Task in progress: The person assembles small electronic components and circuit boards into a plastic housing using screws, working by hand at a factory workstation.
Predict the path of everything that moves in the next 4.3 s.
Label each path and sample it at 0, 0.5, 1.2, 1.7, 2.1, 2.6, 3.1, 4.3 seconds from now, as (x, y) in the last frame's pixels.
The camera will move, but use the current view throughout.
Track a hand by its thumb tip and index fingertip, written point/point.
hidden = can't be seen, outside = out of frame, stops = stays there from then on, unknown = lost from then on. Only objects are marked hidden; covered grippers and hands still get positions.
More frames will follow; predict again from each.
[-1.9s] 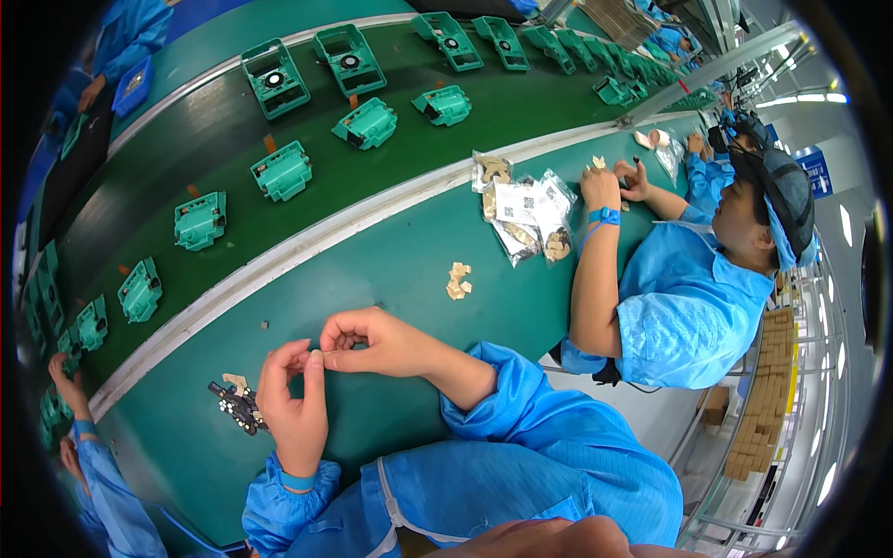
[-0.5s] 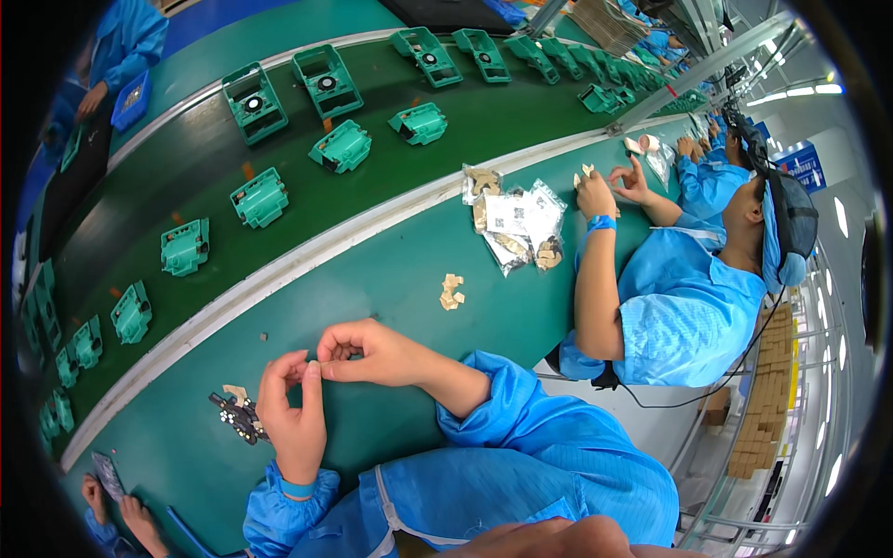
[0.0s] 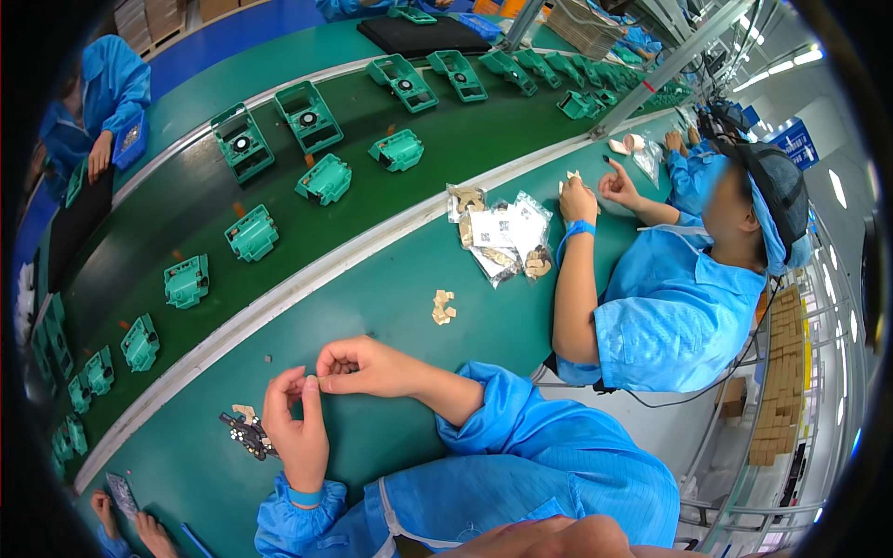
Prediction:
small flexible circuit strip: (311, 374) (316, 375) (344, 388) (344, 393) (346, 390) (350, 385) (355, 382) (352, 358)
left hand: (308, 382)/(301, 372) (313, 383)/(304, 370) (332, 399)/(324, 385) (329, 403)/(320, 388) (335, 399)/(325, 386) (337, 394)/(326, 382) (343, 392)/(332, 380) (345, 367)/(338, 352)
right hand: (322, 387)/(322, 384) (326, 385)/(327, 382) (347, 397)/(348, 389) (348, 397)/(347, 387) (351, 394)/(350, 385) (354, 389)/(354, 379) (360, 386)/(358, 376) (359, 361)/(360, 358)

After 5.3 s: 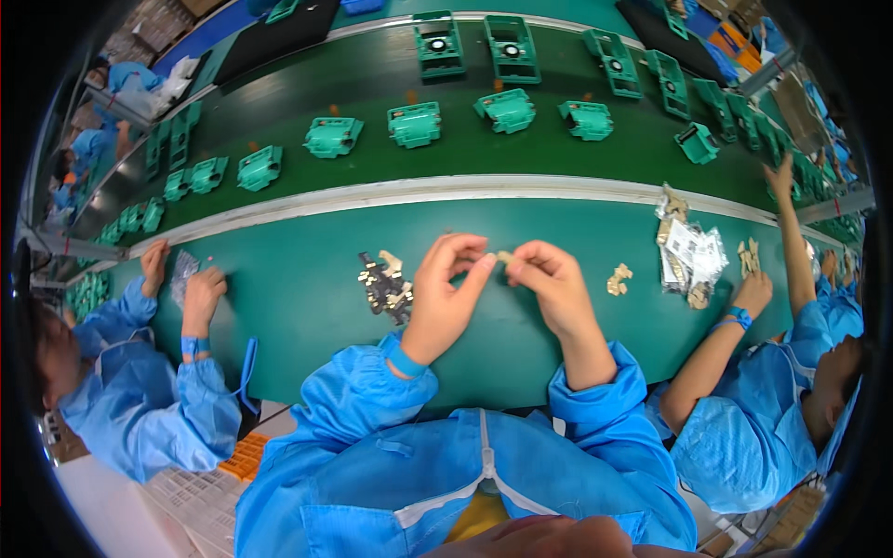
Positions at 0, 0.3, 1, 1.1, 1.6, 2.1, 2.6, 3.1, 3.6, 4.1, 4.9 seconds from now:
small flexible circuit strip: (505, 258) (508, 251) (510, 262) (511, 267) (519, 264) (522, 272) (531, 272) (535, 272) (548, 270) (557, 266) (567, 259)
left hand: (488, 261)/(482, 241) (497, 269)/(494, 258) (500, 275)/(503, 264) (501, 276)/(504, 266) (507, 277)/(509, 269) (512, 285)/(513, 278) (521, 284)/(522, 277) (524, 280)/(525, 276) (537, 277)/(538, 272) (540, 268)/(539, 263) (545, 262)/(543, 257)
right hand: (514, 265)/(511, 262) (517, 260)/(510, 254) (515, 270)/(510, 263) (516, 273)/(511, 266) (520, 268)/(517, 266) (524, 274)/(524, 274) (535, 275)/(534, 277) (540, 273)/(541, 276) (552, 273)/(551, 274) (565, 269)/(560, 269) (576, 263)/(570, 263)

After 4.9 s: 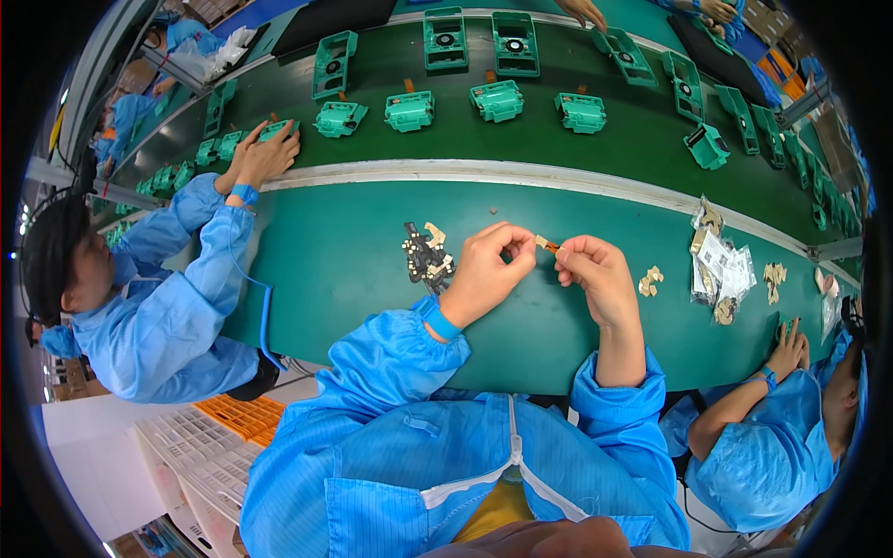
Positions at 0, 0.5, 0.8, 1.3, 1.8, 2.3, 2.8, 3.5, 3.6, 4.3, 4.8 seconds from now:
small flexible circuit strip: (553, 248) (533, 248) (530, 248) (550, 236) (682, 303) (648, 291) (589, 284) (577, 254) (576, 257) (561, 242) hidden
tan backing paper piece: (541, 241) (518, 241) (516, 238) (520, 222) (625, 272) (591, 330) (591, 330) hidden hidden hidden hidden
left hand: (529, 248)/(528, 243) (513, 244)/(511, 243) (510, 240)/(508, 241) (513, 218)/(516, 224) (613, 270)/(611, 266) (617, 272)/(619, 264) (575, 283)/(581, 281) (566, 254)/(579, 261) (564, 253)/(575, 262) (561, 248)/(565, 261) (552, 305)/(551, 295)
right hand: (562, 253)/(557, 253) (544, 252)/(539, 252) (542, 252)/(537, 252) (556, 244)/(549, 246) (681, 317)/(678, 310) (649, 304)/(648, 294) (593, 298)/(599, 287) (587, 262)/(597, 262) (589, 265)/(599, 262) (571, 267)/(575, 260) (565, 299)/(570, 293)

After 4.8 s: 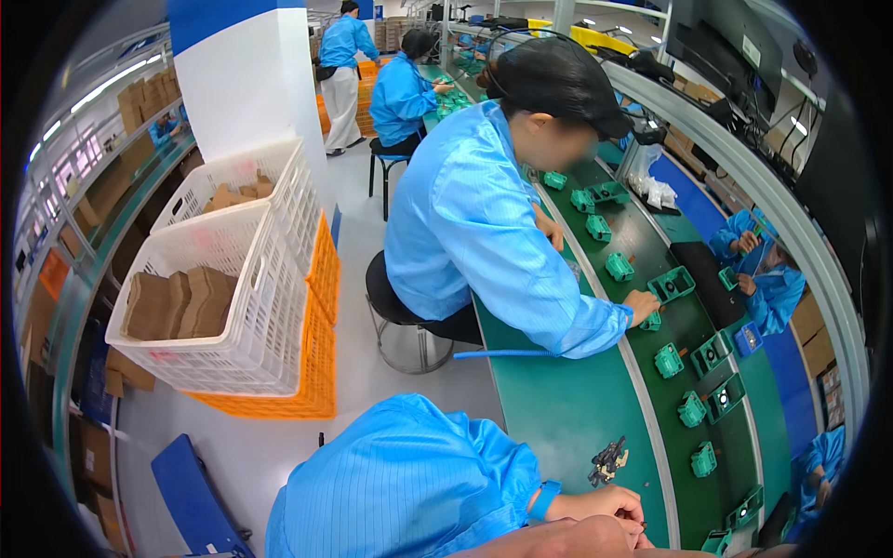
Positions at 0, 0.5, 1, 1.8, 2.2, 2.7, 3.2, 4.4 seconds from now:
left hand: (634, 527)/(631, 524) (627, 531)/(626, 527) (628, 536)/(625, 532) (627, 541)/(622, 538) (625, 546)/(622, 544) stops
right hand: (632, 533)/(632, 533) (606, 546)/(610, 544) (623, 541)/(624, 540) (616, 545)/(615, 543) (623, 550)/(623, 549) (621, 553)/(622, 550) (620, 554)/(620, 551) (612, 553)/(613, 551)

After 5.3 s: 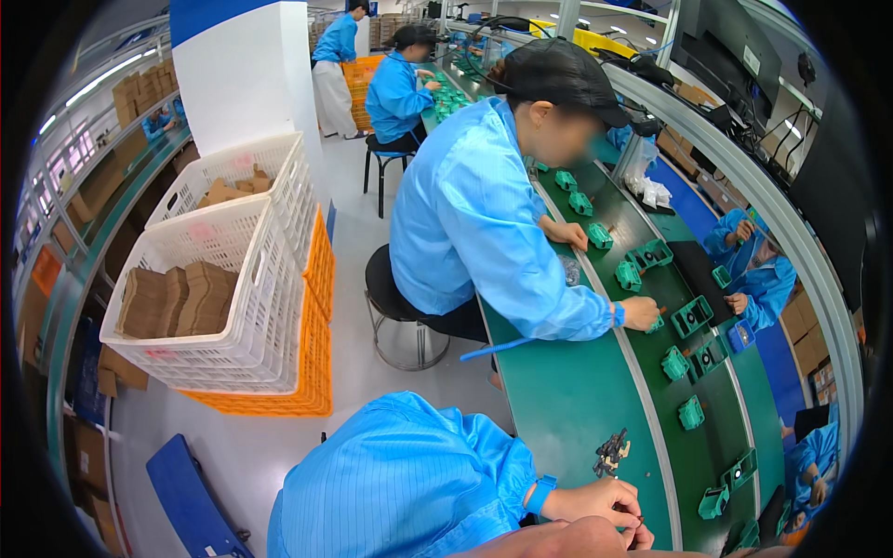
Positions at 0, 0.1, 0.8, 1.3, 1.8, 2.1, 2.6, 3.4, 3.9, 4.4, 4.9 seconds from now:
small flexible circuit strip: hidden hidden (637, 521) (636, 522) (629, 522) (625, 523) (630, 500) (637, 491) (637, 498) (629, 520) (623, 535)
green plastic housing: (713, 502) (713, 502) (713, 502) (713, 502) (713, 502) (713, 502) (725, 493) (617, 533) (568, 535) stops
left hand: (633, 523)/(630, 521) (632, 522)/(629, 520) (630, 525)/(626, 524) (630, 526)/(628, 523) (624, 522)/(625, 520) (616, 524)/(619, 521) (624, 502)/(626, 503) (632, 492)/(633, 494) (630, 500)/(634, 499) (625, 520)/(625, 522) (618, 534)/(619, 536)
right hand: (597, 536)/(599, 535) (619, 528)/(620, 527) (595, 537)/(596, 536) (628, 528)/(629, 527) (620, 525)/(623, 525) (618, 528)/(626, 527) (701, 504)/(723, 506) (602, 551)/(619, 538) outside/(600, 550) outside/(610, 556) (613, 543)/(619, 546)

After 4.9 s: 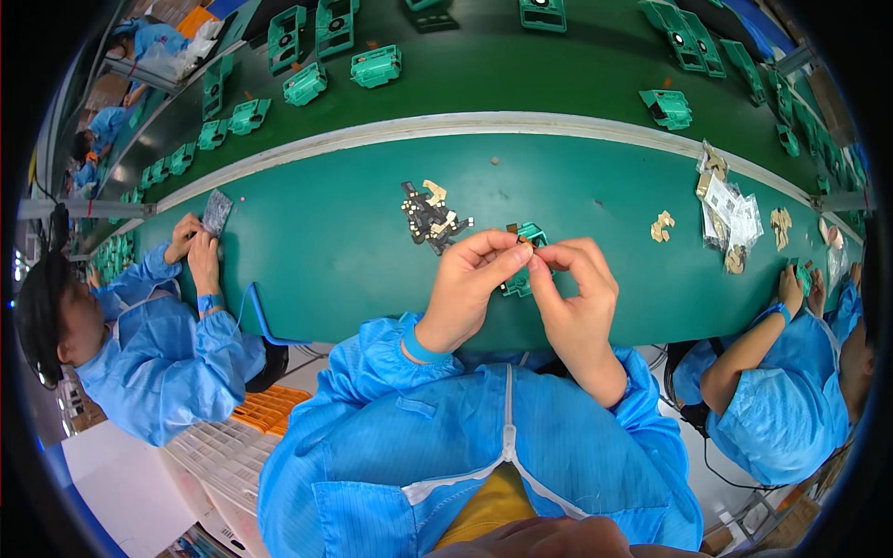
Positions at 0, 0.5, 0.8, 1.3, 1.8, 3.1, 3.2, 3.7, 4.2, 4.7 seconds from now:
small flexible circuit strip: (526, 241) (534, 246) (536, 247) (538, 246) (538, 246) (545, 247) (538, 239) (527, 225) (510, 238) (475, 269)
green plastic housing: (525, 259) (525, 259) (525, 259) (525, 259) (525, 259) (525, 259) (525, 259) (525, 259) (546, 255) (553, 237)
tan backing paper piece: hidden hidden hidden hidden hidden (564, 254) (579, 254) (671, 219) hidden hidden
left hand: (517, 253)/(526, 246) (527, 257)/(533, 251) (530, 259)/(537, 253) (532, 258)/(538, 253) (533, 258)/(538, 254) (535, 253)/(538, 247) (534, 249)/(537, 244) (514, 232)/(520, 223) (495, 240)/(501, 225) (359, 287)/(397, 262)
right hand: (533, 261)/(542, 255) (542, 263)/(548, 255) (546, 265)/(550, 258) (549, 265)/(555, 260) (551, 264)/(558, 262) (575, 264)/(581, 261) (590, 261)/(594, 258) (680, 226)/(683, 233) (517, 257)/(524, 233) (488, 278)/(484, 273)

